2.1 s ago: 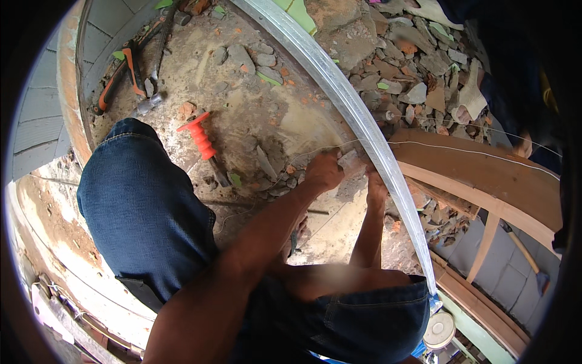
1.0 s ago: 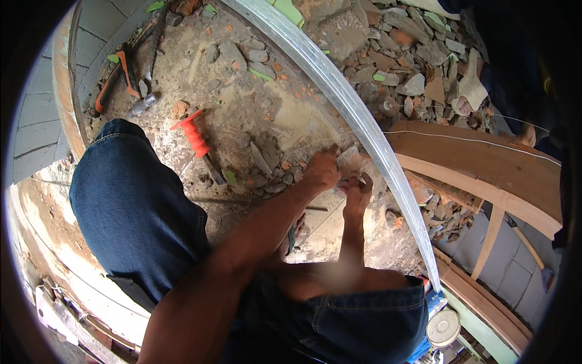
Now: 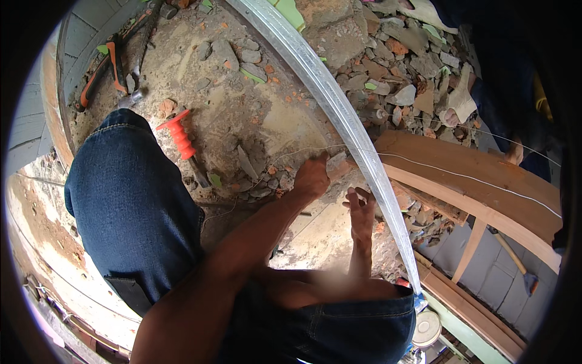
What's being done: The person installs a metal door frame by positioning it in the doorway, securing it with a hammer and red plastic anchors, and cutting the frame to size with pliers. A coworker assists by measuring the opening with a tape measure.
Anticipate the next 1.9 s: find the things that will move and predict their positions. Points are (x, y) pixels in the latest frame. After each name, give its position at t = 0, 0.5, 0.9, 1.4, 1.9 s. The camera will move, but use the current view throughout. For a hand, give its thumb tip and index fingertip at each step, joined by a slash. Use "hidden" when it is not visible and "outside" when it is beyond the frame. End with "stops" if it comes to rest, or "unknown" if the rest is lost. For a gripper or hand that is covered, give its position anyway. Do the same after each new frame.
flat grey masonry fragment: (338, 166) (344, 167) (350, 168) (352, 169) hidden
left hand: (323, 172)/(326, 156) (327, 173)/(334, 155) (341, 164)/(341, 161) (349, 167)/(348, 165) (338, 169)/(335, 159)
right hand: (352, 188)/(360, 182) (363, 162)/(359, 160) (365, 163)/(358, 162) (360, 165)/(355, 167) (364, 175)/(361, 167)

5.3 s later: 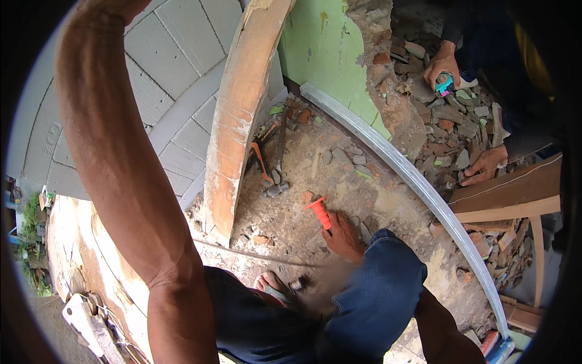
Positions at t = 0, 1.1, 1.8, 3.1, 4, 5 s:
chisel with red hand guard: (323, 217) (349, 243) (338, 238) (323, 204) (319, 209) (338, 184)
hammer with orange and black handle: (264, 169) (256, 165) (338, 253) (344, 262) (339, 260) (339, 260)
left hand: outside (263, 160)/(247, 155) (339, 249)/(340, 261) (347, 217)/(335, 220) (342, 219)/(335, 221) (372, 209)/(366, 205)
right hand: (323, 233)/(329, 215) (358, 267)/(365, 255) (348, 259)/(355, 247) (349, 275)/(357, 263) (347, 274)/(350, 259) (345, 273)/(351, 259)

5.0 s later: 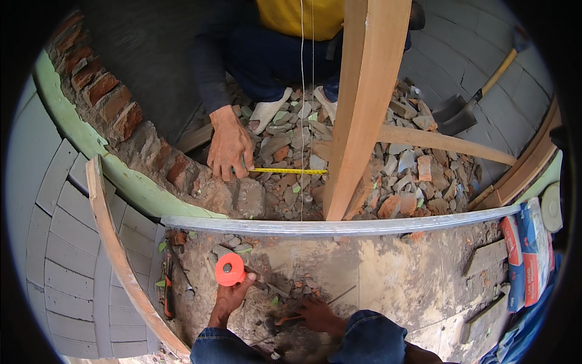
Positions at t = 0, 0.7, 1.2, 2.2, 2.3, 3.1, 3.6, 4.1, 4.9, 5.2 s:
chisel with red hand guard: (230, 271) (220, 250) (325, 261) (357, 223) (363, 221) (369, 210) (358, 210) (352, 206) (380, 256) (376, 280)
hammer with orange and black handle: (286, 319) (285, 319) (342, 310) (401, 291) (403, 290) (435, 249) (447, 206) (374, 205) (402, 318) (402, 318)
left hand: (252, 275)/(250, 275) (253, 268)/(245, 258) (333, 283)/(329, 270) (368, 237)/(357, 228) (369, 235)/(359, 227) (374, 211)/(367, 206) (362, 213)/(358, 209) (360, 208)/(360, 204) (380, 264)/(375, 250) (366, 284)/(363, 271)
right hand: (302, 325)/(297, 312) (300, 324)/(296, 313) (350, 319)/(355, 311) (400, 301)/(401, 300) (403, 300)/(404, 299) (427, 258)/(426, 256) (423, 209)/(420, 198) (384, 207)/(386, 210) (400, 289)/(401, 286) (355, 235)/(354, 226)

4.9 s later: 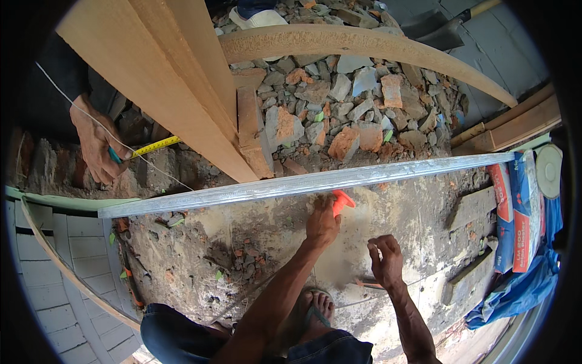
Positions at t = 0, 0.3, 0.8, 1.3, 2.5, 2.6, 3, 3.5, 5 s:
chisel with red hand guard: (338, 205) (334, 238) (335, 230) stops
small wooden wedge: (296, 167) (302, 172) (312, 180) (318, 192) (278, 182) (279, 183) (295, 182) hidden (282, 195)
left hand: (339, 215)/(332, 198) (324, 242)/(318, 227) (243, 216)/(247, 219) (238, 202)/(255, 203) (165, 201)/(186, 170) (165, 200)/(186, 169) (165, 202)/(186, 173) (168, 202)/(188, 174) (166, 211)/(185, 185)
right hand: (366, 251)/(367, 246) (304, 180)/(303, 169) (310, 187)/(312, 184) (319, 200)/(323, 186) (281, 205)/(288, 185) (283, 205)/(289, 186) (299, 200)/(300, 187) (299, 208)/(296, 196) (278, 204)/(280, 187)

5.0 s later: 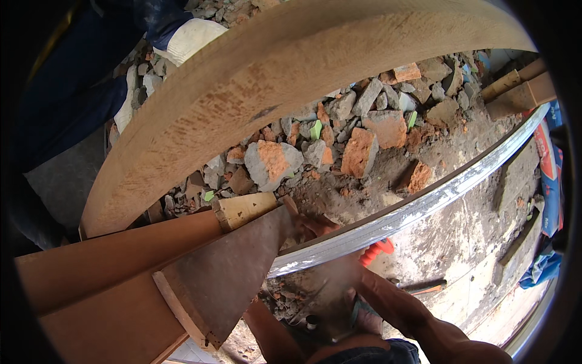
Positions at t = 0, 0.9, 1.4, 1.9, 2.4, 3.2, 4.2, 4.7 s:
left hand: (192, 294)/(201, 253) (184, 290)/(196, 251) (185, 280)/(196, 240) (185, 254)/(196, 217) (236, 251)/(232, 202) (223, 278)/(225, 207) (182, 283)/(186, 250) (191, 264)/(193, 244)
right hand: (303, 238)/(299, 219) (293, 235)/(293, 217) (295, 246)/(296, 220) (382, 257)/(385, 245) (360, 285)/(355, 277) (401, 276)/(405, 263) (487, 141)/(491, 133) (490, 126)/(496, 121)

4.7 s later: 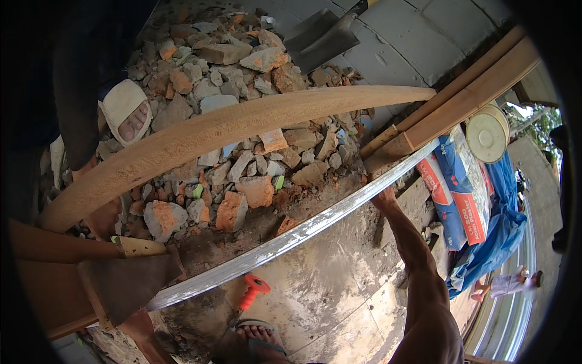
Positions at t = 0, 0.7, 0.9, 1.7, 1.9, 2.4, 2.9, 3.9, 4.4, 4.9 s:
left hand: (101, 299)/(101, 283) (148, 292)/(132, 280) (153, 290)/(134, 278) (173, 282)/(141, 281) (169, 284)/(141, 281) (180, 281)/(142, 281) (180, 282)/(141, 282) (173, 285)/(139, 283) stops
right hand: (370, 178)/(376, 172) (326, 262)/(336, 261) (326, 262)/(337, 261) (329, 265)/(338, 263) stops

